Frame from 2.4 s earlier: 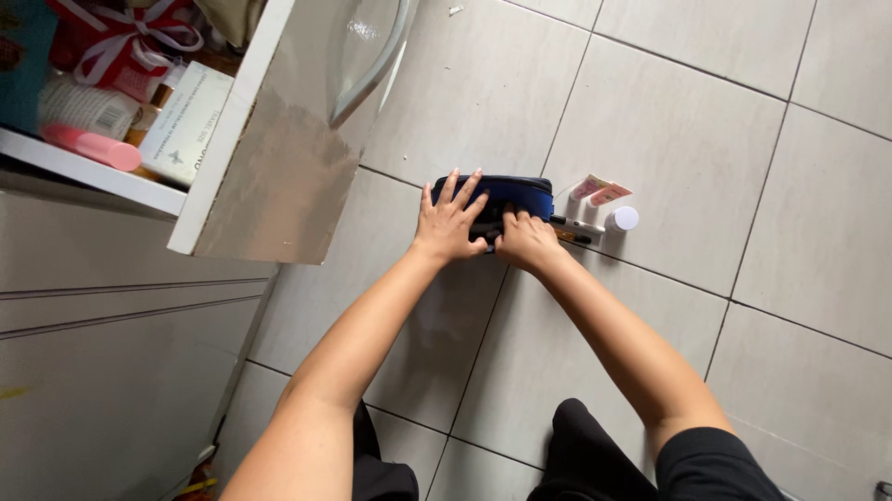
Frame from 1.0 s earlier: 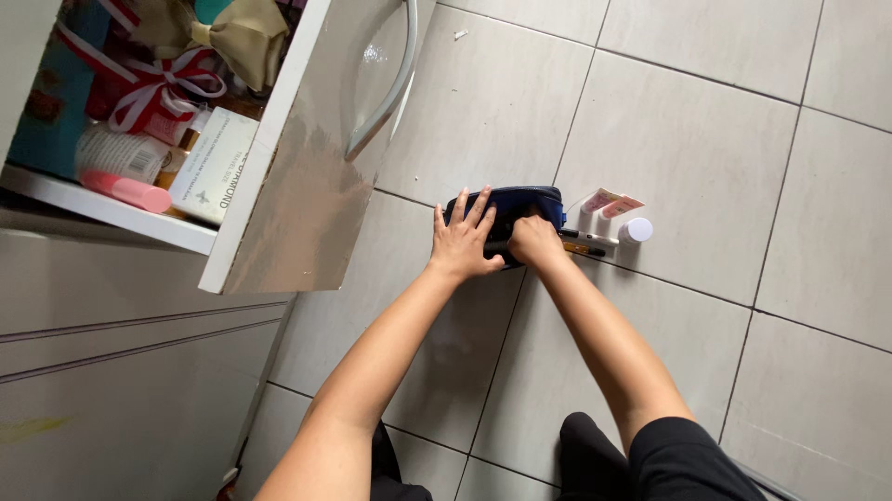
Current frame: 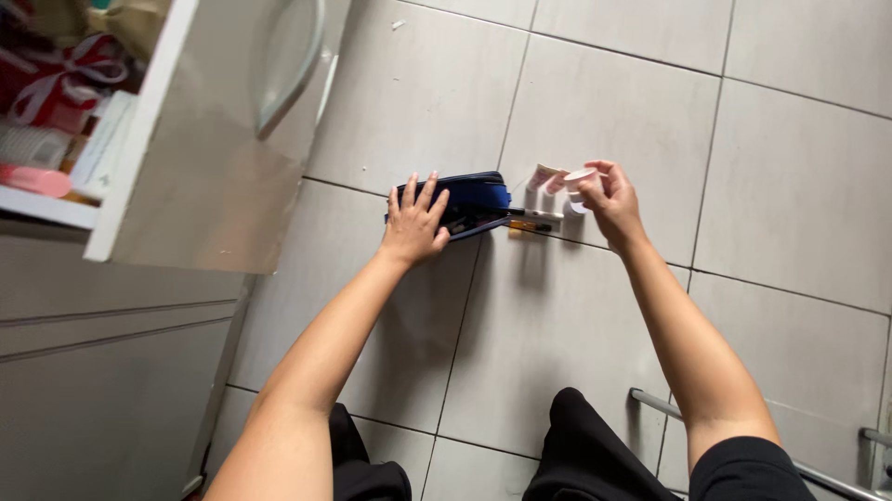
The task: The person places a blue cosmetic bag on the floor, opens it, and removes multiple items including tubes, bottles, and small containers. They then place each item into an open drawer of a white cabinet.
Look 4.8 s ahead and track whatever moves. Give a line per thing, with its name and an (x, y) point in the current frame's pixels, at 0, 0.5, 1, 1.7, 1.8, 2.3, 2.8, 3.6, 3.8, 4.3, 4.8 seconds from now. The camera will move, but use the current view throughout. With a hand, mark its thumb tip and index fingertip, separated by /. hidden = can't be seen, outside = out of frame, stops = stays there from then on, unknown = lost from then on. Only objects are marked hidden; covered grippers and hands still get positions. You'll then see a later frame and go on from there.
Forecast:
small white jar: (580, 181) (591, 229) (588, 228) (596, 224) stops
black mascara tube: hidden hidden hidden hidden hidden hidden (460, 222) (540, 233) (536, 228) stops
left hand: (445, 233)/(445, 191) (441, 232)/(444, 190) (443, 237)/(445, 195) (437, 239)/(440, 208) (436, 241)/(437, 215) (423, 264)/(444, 235) (427, 263)/(442, 231) (429, 259)/(452, 228) (430, 259)/(451, 230) (430, 262)/(448, 229) (410, 269)/(440, 228)
right hand: (580, 182)/(585, 166) (576, 233)/(603, 219) (569, 236)/(601, 211) (483, 216)/(481, 210) (475, 221)/(472, 212) (465, 228)/(465, 208) (473, 215)/(473, 204) (548, 237)/(547, 228) (545, 239)/(545, 226) (550, 237)/(552, 219) (479, 204)/(482, 200)

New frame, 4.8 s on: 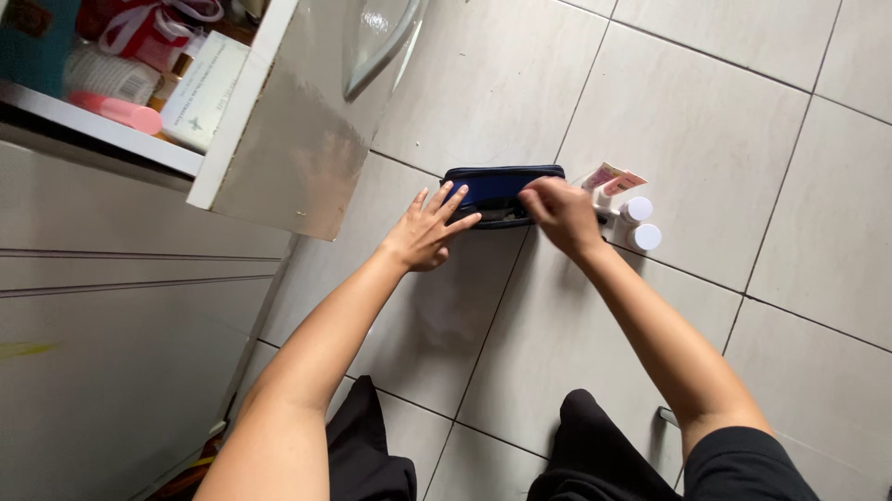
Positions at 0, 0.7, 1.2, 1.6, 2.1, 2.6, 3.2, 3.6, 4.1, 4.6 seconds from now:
blue cosmetic bag: (503, 196) (500, 198) (499, 197) (498, 197) (498, 193) (481, 193) (484, 192) (495, 192) stops
small blue bottle: hidden hidden hidden hidden (529, 204) (600, 212) (606, 217) (609, 219) stops
left hand: (440, 251)/(477, 214) (443, 260)/(473, 224) (444, 265)/(470, 221) (444, 262)/(470, 216) (452, 253)/(467, 208) (481, 249)/(488, 207) (480, 247)/(489, 208) (461, 249)/(473, 208) (441, 263)/(479, 224) (440, 266)/(476, 226)
right hand: (523, 196)/(527, 192) (502, 226)/(501, 217) (513, 211)/(511, 212) (513, 214)/(513, 213) (548, 205)/(544, 193) (608, 211)/(609, 200) (613, 220)/(612, 206) (553, 193)/(555, 193) (503, 221)/(494, 198) (485, 230)/(488, 205)

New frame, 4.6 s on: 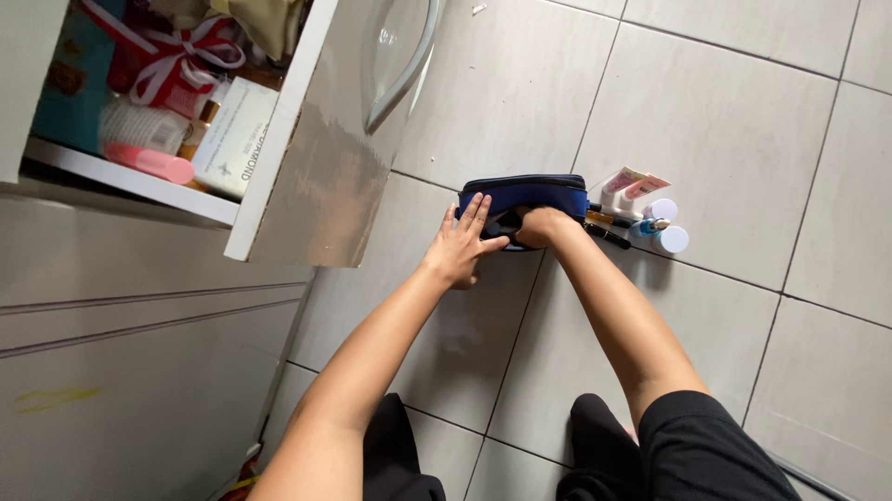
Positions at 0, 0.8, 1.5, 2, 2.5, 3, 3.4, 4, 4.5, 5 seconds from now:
large black bottle: hidden (547, 213) (635, 244) (680, 242) (672, 249) (683, 251) stops
slim white spray bottle: hidden hidden hidden hidden hidden hidden hidden hidden (506, 211) (566, 211)
left hand: (473, 280)/(508, 238) (503, 249)/(493, 206) (605, 235)/(607, 186) (542, 231)/(560, 190) (523, 231)/(542, 193) (516, 235)/(532, 196) (490, 254)/(513, 218) (481, 260)/(518, 231) (480, 259)/(517, 230) (486, 253)/(517, 217)
right hand: (515, 238)/(516, 211) (562, 212)/(574, 201) (616, 251)/(612, 190) (651, 246)/(685, 209) (647, 255)/(685, 226) (648, 232)/(673, 187) (563, 227)/(559, 218) (541, 224)/(525, 193) (518, 219)/(522, 206) (595, 200)/(589, 194)

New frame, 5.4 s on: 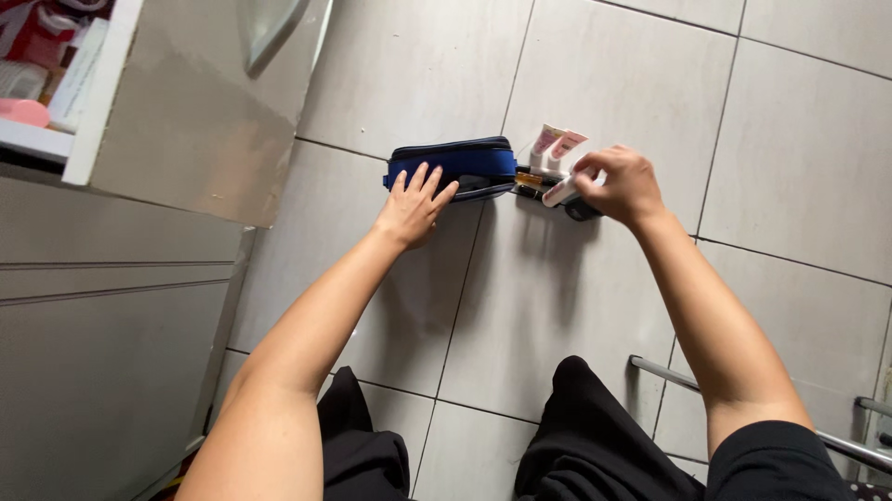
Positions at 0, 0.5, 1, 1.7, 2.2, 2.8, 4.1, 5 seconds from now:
blue cosmetic bag: (452, 168) (449, 171) (459, 170) (465, 180) (464, 179) (462, 170) (469, 171) (474, 171)
long thin white tube: hidden hidden hidden hidden hidden (469, 176) (563, 198) hidden
left hand: (433, 226)/(456, 181) (429, 228)/(452, 183) (431, 225)/(447, 186) (414, 237)/(454, 210) (416, 233)/(457, 207) (419, 237)/(448, 195) (444, 227)/(466, 185) (431, 219)/(458, 189)
right hand: (579, 176)/(577, 171) (566, 202)/(562, 198) (546, 186)/(546, 171) (485, 204)/(472, 183) (481, 207)/(480, 197) (495, 165)/(492, 160) (569, 195)/(569, 192) (515, 180)/(510, 170)

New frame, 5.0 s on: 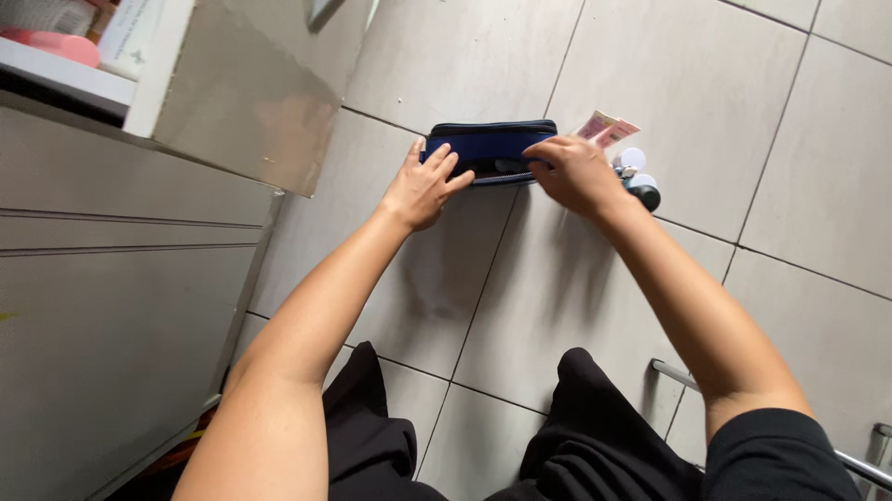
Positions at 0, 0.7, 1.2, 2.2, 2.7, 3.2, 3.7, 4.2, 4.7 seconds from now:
blue cosmetic bag: (491, 153) (488, 160) (486, 162) (493, 156) (476, 155) stops
small dark pink squeeze tube: hidden hidden hidden (539, 152) (564, 219) (546, 205) (535, 200) hidden hidden
left hand: (441, 200)/(472, 170) (432, 223)/(474, 186) (431, 224)/(472, 187) (444, 217)/(474, 172) (448, 216)/(483, 169) (444, 222)/(480, 175) (442, 223)/(478, 174) (426, 207)/(458, 172) (425, 229)/(463, 185)
right hand: (533, 167)/(529, 156) (499, 187)/(470, 160) (471, 183)/(464, 170) (547, 171)/(543, 156) (566, 224)/(562, 210) (554, 224)/(553, 209) (549, 225)/(548, 204) (501, 177)/(497, 168) (490, 187)/(481, 171)

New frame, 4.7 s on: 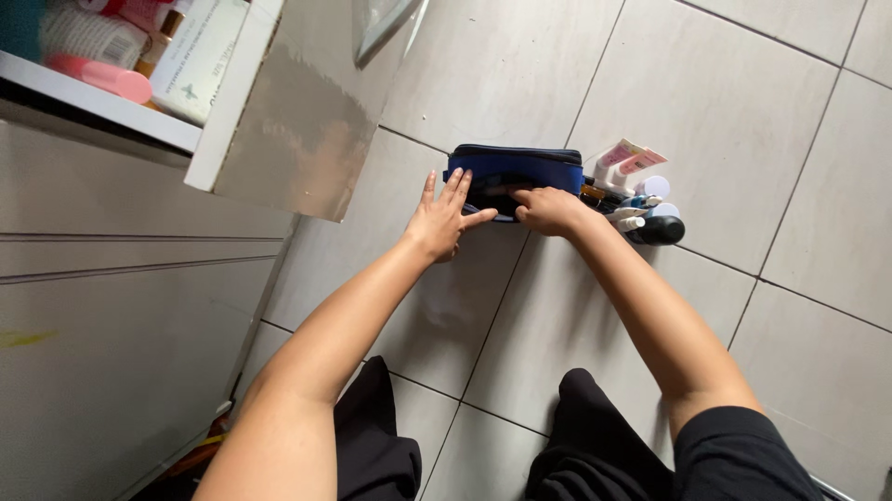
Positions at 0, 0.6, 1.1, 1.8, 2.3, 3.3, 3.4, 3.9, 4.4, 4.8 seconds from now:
pink lip gloss tube: hidden hidden (507, 199) (560, 231) (562, 249) (564, 241) (564, 239) hidden hidden hidden
left hand: (454, 249)/(495, 207) (457, 252)/(500, 213) (456, 249)/(499, 203) (457, 240)/(498, 197) (460, 242)/(503, 195) (459, 237)/(496, 193) (458, 233)/(491, 192) (452, 231)/(492, 205) (442, 240)/(487, 211) (443, 239)/(488, 211)
right hand: (522, 210)/(513, 193) (515, 203)/(490, 195) (501, 201)/(515, 197) (580, 245)/(569, 242) (576, 263)/(576, 252) (575, 251)/(578, 237) (570, 245)/(573, 235) (523, 196)/(518, 185) (497, 209)/(480, 190) (493, 201)/(488, 187)

